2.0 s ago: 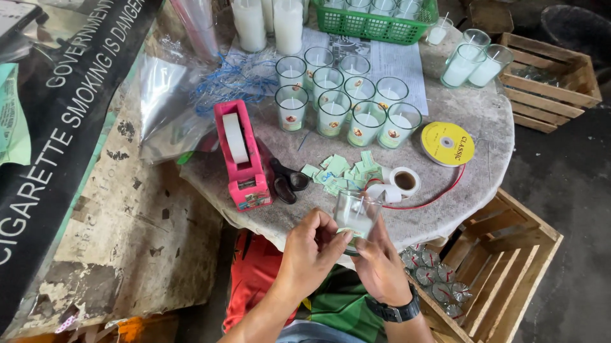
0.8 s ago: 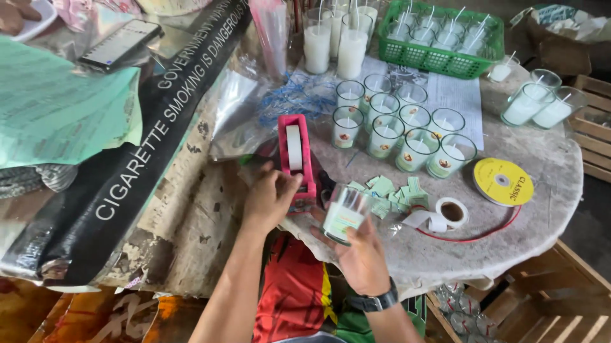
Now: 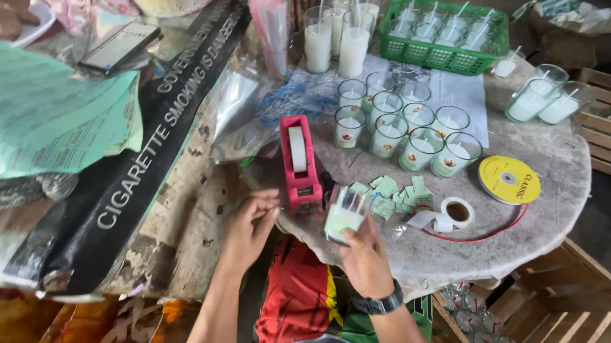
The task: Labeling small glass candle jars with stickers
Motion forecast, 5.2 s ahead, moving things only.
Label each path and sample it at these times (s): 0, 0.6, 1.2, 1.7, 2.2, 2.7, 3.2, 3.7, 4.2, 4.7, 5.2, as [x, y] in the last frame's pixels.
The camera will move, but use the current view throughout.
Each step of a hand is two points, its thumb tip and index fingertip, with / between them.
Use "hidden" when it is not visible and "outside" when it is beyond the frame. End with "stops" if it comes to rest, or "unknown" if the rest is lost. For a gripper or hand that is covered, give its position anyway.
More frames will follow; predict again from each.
small glass candle jar: [346, 215] [378, 245] [393, 268] [406, 255] [399, 252] [341, 223] [348, 229] [364, 266] [379, 283] stops
green paper label: [342, 225] [372, 267] [397, 289] [406, 269] [398, 264] [337, 229] [346, 236] [367, 283] [380, 296] [381, 296] [374, 289]
left hand: [275, 211]/[275, 206] [356, 273]/[345, 269] [377, 289]/[352, 259] outside/[408, 267] [328, 257]/[323, 218] [297, 181]/[296, 179] [296, 216]/[292, 217] [363, 269]/[356, 275] [391, 277]/[389, 276] [378, 286]/[389, 252] [394, 271]/[385, 228]
right hand: [347, 235]/[347, 197] [372, 270]/[388, 214] [411, 296]/[389, 232] [415, 280]/[404, 235] [408, 271]/[392, 226] [341, 238]/[335, 207] [351, 248]/[351, 214] [381, 274]/[372, 238] [389, 280]/[372, 243] [376, 293]/[373, 247] [372, 293]/[372, 247]

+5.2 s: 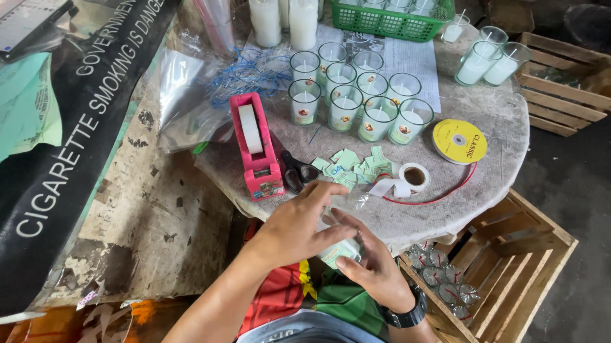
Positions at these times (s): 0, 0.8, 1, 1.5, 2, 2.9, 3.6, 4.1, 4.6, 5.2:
small glass candle jar: [340, 244] [347, 212] [343, 195] [342, 194] [342, 194] [342, 194] [342, 194] [342, 194] [356, 222] [355, 225]
white roll of stickers: [413, 177] [413, 177] [414, 173] [431, 201] [409, 226] [421, 174] [411, 177] stops
small oval picture sticker: hidden hidden hidden hidden hidden hidden [356, 259] [315, 216] [348, 230] [354, 224]
left hand: [354, 234]/[344, 194] [357, 238]/[354, 193] [347, 218]/[354, 177] [419, 246]/[414, 220] [415, 255]/[398, 241] [333, 226]/[337, 210] [334, 255]/[337, 212] [304, 217]/[301, 222] [339, 227]/[336, 234] [349, 223]/[341, 229]
right hand: [335, 258]/[334, 214] [408, 208]/[400, 191] [425, 194]/[420, 169] [425, 226]/[422, 210] [409, 253]/[410, 238] [412, 189]/[424, 183] [369, 255]/[365, 265] [351, 221]/[367, 183] [369, 226]/[358, 198] [382, 220]/[362, 190]

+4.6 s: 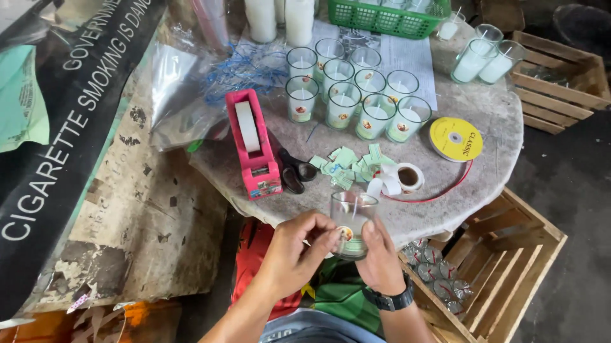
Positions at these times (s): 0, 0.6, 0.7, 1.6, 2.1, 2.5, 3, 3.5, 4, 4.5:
small glass candle jar: [352, 224] [353, 228] [353, 228] [352, 231] [355, 205] [315, 123] stops
small glass candle jar: [472, 61] [472, 61] [472, 61] [472, 61] [472, 61] [472, 61] [472, 61] [475, 70] [469, 164] [375, 210]
small oval picture sticker: [345, 232] [351, 226] [351, 227] hidden hidden hidden hidden hidden [310, 134] [310, 134]
left hand: [336, 230]/[333, 238] [346, 226]/[338, 232] [346, 227]/[337, 233] [350, 237]/[325, 212] [358, 227]/[372, 170] [312, 142]/[327, 103] [333, 151]/[337, 107] [331, 161]/[332, 159] [379, 156]/[379, 153] [371, 135]/[371, 137]
right hand: [366, 227]/[354, 199] [380, 223]/[359, 192] [373, 227]/[360, 192] [381, 235]/[363, 196] [393, 238]/[397, 189] [458, 208]/[463, 178] [485, 86]/[500, 65] [477, 76]/[490, 72] [481, 190]/[500, 185] [384, 234]/[393, 225]

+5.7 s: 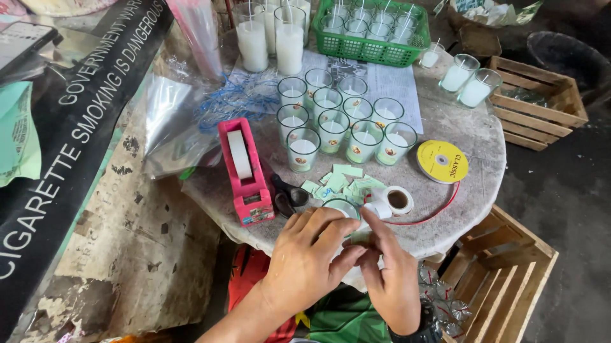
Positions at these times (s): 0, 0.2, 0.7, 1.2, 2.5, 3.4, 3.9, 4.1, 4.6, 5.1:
small glass candle jar: [341, 215] [341, 215] [348, 235] [354, 241] [285, 231] [302, 240] [324, 254] [328, 262] [343, 265] [362, 265]
green paper label: hidden hidden [321, 245] [352, 256] [286, 237] [306, 245] [324, 266] [327, 277] [342, 283] [369, 279]
left hand: [361, 241]/[353, 226] [340, 231]/[335, 233] [311, 243]/[305, 243] [343, 252]/[328, 262] [240, 189]/[238, 197] [235, 226]/[229, 233] [244, 250]/[249, 253] [308, 292]/[295, 288] [329, 279]/[309, 272] [333, 299]/[319, 239]
right hand: [365, 249]/[366, 212] [365, 245]/[376, 207] [355, 239]/[353, 204] [385, 243]/[358, 210] [287, 249]/[288, 211] [306, 257]/[305, 211] [327, 272]/[332, 213] [330, 279]/[339, 216] [344, 289]/[345, 221] [379, 286]/[352, 229]

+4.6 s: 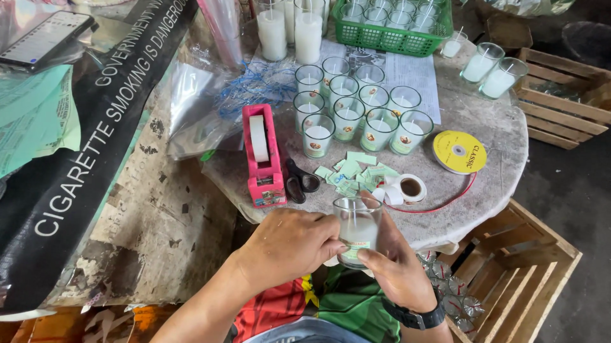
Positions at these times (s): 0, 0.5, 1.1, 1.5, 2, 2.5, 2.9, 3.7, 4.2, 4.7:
small glass candle jar: [357, 231] [375, 228] [347, 215] [300, 207] [303, 204] [316, 219] [342, 244] [346, 248] [348, 244] [354, 244]
green paper label: [355, 251] [381, 245] [345, 226] [295, 216] [299, 212] [320, 232] [339, 257] [347, 258] hidden hidden
left hand: [342, 247]/[324, 240] [346, 258]/[335, 206] [333, 282]/[326, 221] [262, 164]/[262, 175] [268, 194]/[266, 198] [254, 202]/[257, 204] [346, 234]/[337, 239] [352, 249]/[350, 243] [356, 244]/[359, 238] [364, 244]/[361, 233]
right hand: [357, 253]/[360, 194] [390, 248]/[366, 201] [357, 242]/[357, 199] [298, 224]/[301, 190] [302, 216]/[304, 183] [322, 232]/[323, 197] [350, 240]/[341, 207] [351, 262]/[347, 212] [345, 255]/[347, 214] [344, 256]/[345, 214]

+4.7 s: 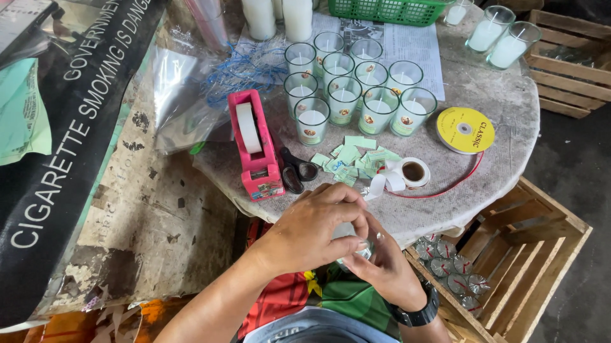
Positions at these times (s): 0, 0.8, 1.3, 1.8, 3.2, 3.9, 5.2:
small glass candle jar: [351, 240] [359, 227] [335, 191] [332, 182] [332, 182] [332, 182] [348, 214]
white roll of stickers: [412, 171] [412, 171] [413, 170] [421, 196] [413, 165] stops
green paper label: hidden [369, 252] hidden hidden hidden hidden [349, 232]
small oval picture sticker: hidden hidden hidden hidden [369, 251] [364, 219] [347, 211]
left hand: [362, 239]/[359, 228] [361, 244]/[366, 188] [344, 212]/[352, 173] [421, 209]/[422, 190] [367, 255]/[365, 202] [354, 218]/[349, 217] [343, 210]/[337, 216]
right hand: [341, 253]/[341, 206] [370, 227]/[367, 207] [416, 190]/[419, 176] [422, 221]/[424, 213] [411, 225]/[388, 237] [377, 229]/[366, 217] [363, 212]/[351, 189]

